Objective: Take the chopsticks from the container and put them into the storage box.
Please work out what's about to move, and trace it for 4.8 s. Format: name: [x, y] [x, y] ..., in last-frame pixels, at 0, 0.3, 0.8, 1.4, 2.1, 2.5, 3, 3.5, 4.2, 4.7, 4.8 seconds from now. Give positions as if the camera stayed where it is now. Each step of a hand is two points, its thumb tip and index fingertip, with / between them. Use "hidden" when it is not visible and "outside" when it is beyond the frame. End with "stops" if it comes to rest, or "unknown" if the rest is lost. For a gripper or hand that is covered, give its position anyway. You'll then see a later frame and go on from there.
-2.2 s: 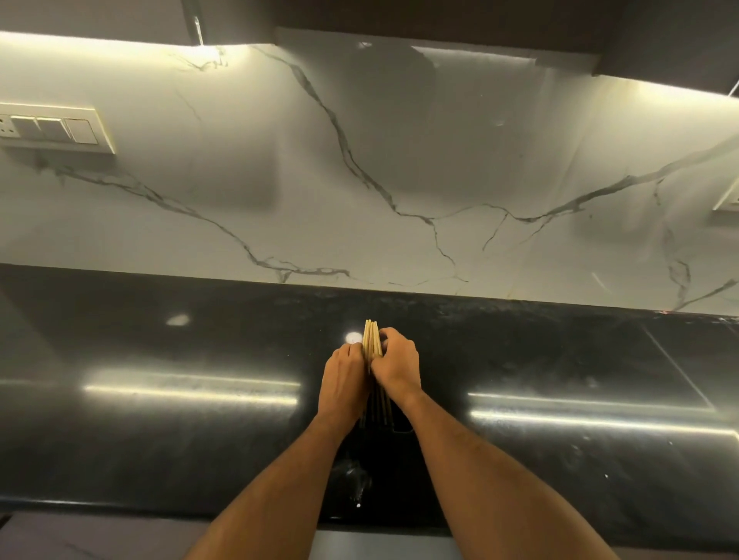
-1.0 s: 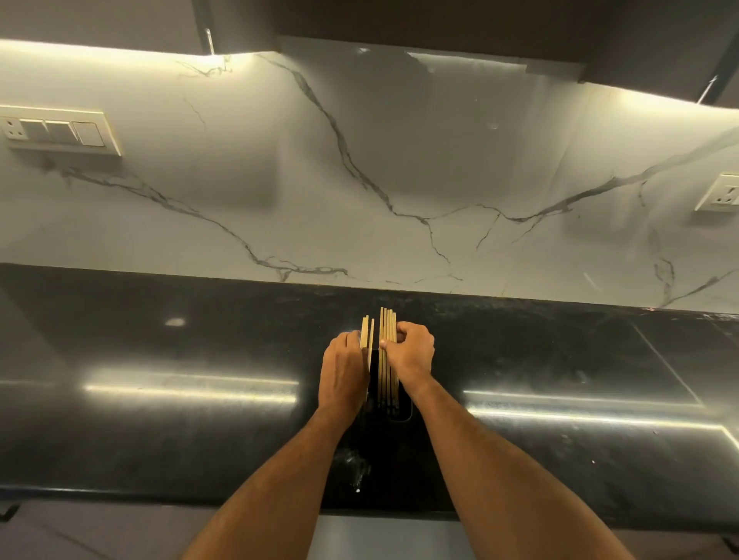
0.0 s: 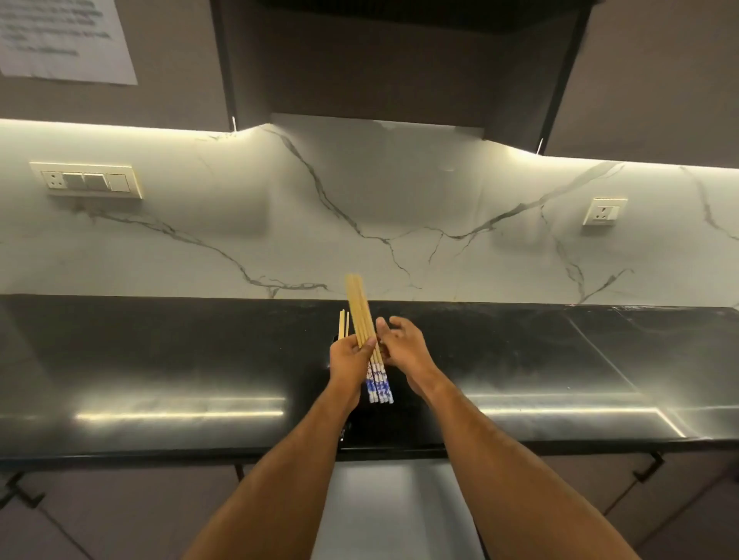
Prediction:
bunch of wooden chopsticks: [368, 338] [359, 358] [386, 419] [393, 511] outside outside outside outside hidden hidden hidden
left hand: [371, 342]/[376, 342] [366, 362]/[373, 360] [373, 424]/[366, 418] [369, 518]/[367, 515] outside outside outside outside outside/[370, 556] [363, 452]/[350, 421] [360, 430]/[346, 399]
right hand: [377, 324]/[388, 321] [370, 390]/[367, 395] [412, 438]/[411, 432] [415, 514]/[414, 513] outside outside outside outside outside/[411, 549] [385, 458]/[398, 417] [381, 437]/[395, 398]

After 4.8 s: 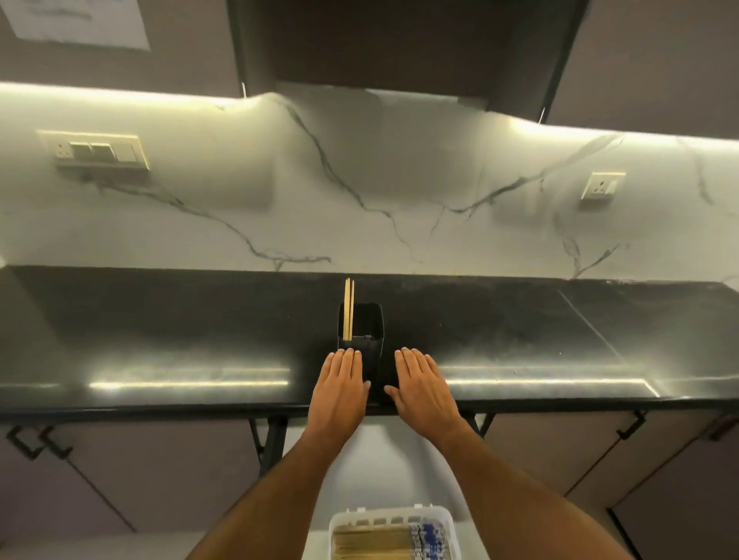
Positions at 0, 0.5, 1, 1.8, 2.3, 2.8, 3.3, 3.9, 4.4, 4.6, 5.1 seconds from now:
small bunch of wooden chopsticks: [349, 316] [349, 316] [349, 316] [355, 321] [367, 302] [352, 283] [362, 306] [372, 383] [388, 462] [395, 503] [392, 535]
left hand: [368, 381]/[354, 355] [361, 310]/[351, 290] [349, 295]/[349, 291] [355, 291]/[354, 289] [367, 280]/[371, 280] [345, 264]/[348, 262] [352, 300]/[346, 315] [344, 398]/[350, 390] [360, 467]/[362, 465] [364, 507]/[368, 506] [374, 541]/[373, 529]
right hand: [387, 388]/[399, 353] [366, 311]/[379, 284] [356, 287]/[358, 279] [356, 286]/[357, 276] [366, 257]/[367, 245] [360, 299]/[359, 295] [389, 318]/[385, 321] [401, 390]/[394, 388] [417, 460]/[412, 457] [423, 507]/[420, 500] [409, 541]/[407, 525]

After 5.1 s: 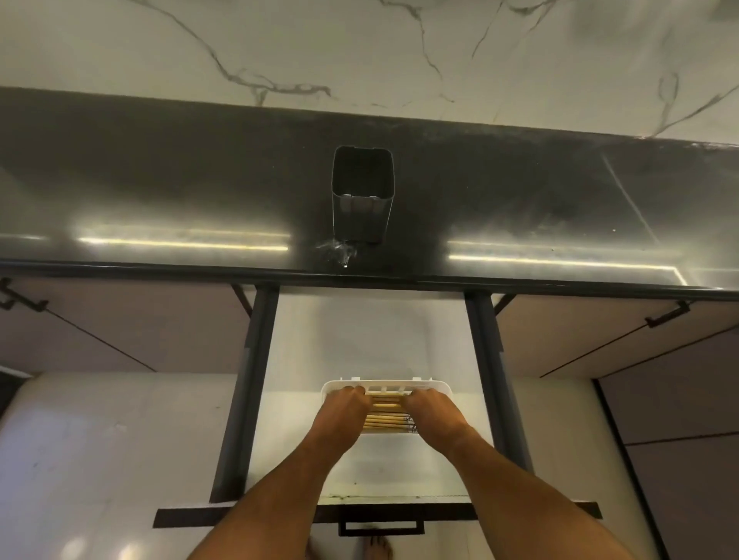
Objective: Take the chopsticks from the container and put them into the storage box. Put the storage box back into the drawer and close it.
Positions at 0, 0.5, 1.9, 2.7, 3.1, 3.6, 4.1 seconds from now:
white plastic storage box: [387, 409] [387, 409] [386, 410] [381, 408] [377, 406] [380, 392] [379, 355]
left hand: [367, 410]/[367, 399] [358, 417]/[366, 396] [329, 394]/[330, 407] [331, 397]/[332, 408] [331, 398]/[325, 404] [363, 413]/[348, 396] [351, 527]/[339, 490]
right hand: [404, 413]/[403, 397] [407, 413]/[405, 394] [461, 383]/[447, 399] [454, 384]/[444, 398] [445, 385]/[444, 395] [431, 400]/[445, 383] [412, 505]/[430, 468]

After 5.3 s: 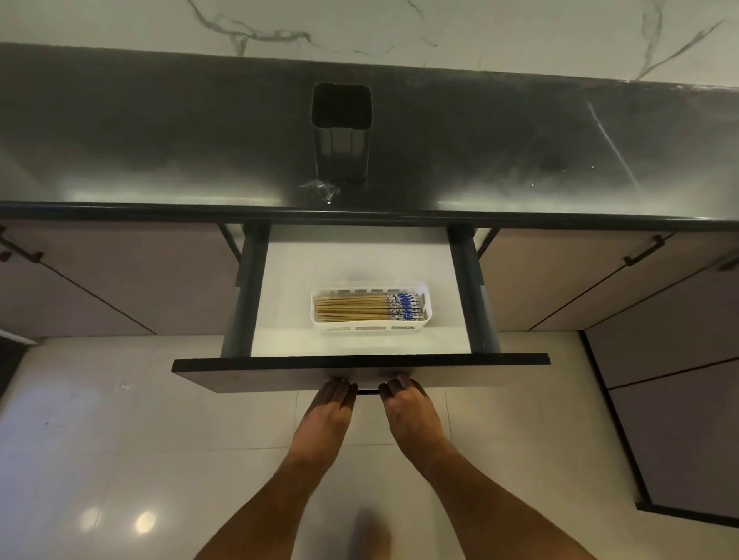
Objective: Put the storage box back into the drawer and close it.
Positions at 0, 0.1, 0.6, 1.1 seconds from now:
kitchen drawer with black handle: [361, 303] [361, 295] [359, 265] [356, 255]
left hand: [337, 451]/[346, 404] [343, 424]/[351, 390] [348, 338]/[351, 312] [349, 287]/[352, 280]
right hand: [390, 411]/[386, 387] [390, 396]/[386, 375] [382, 325]/[381, 316] [381, 281]/[381, 275]

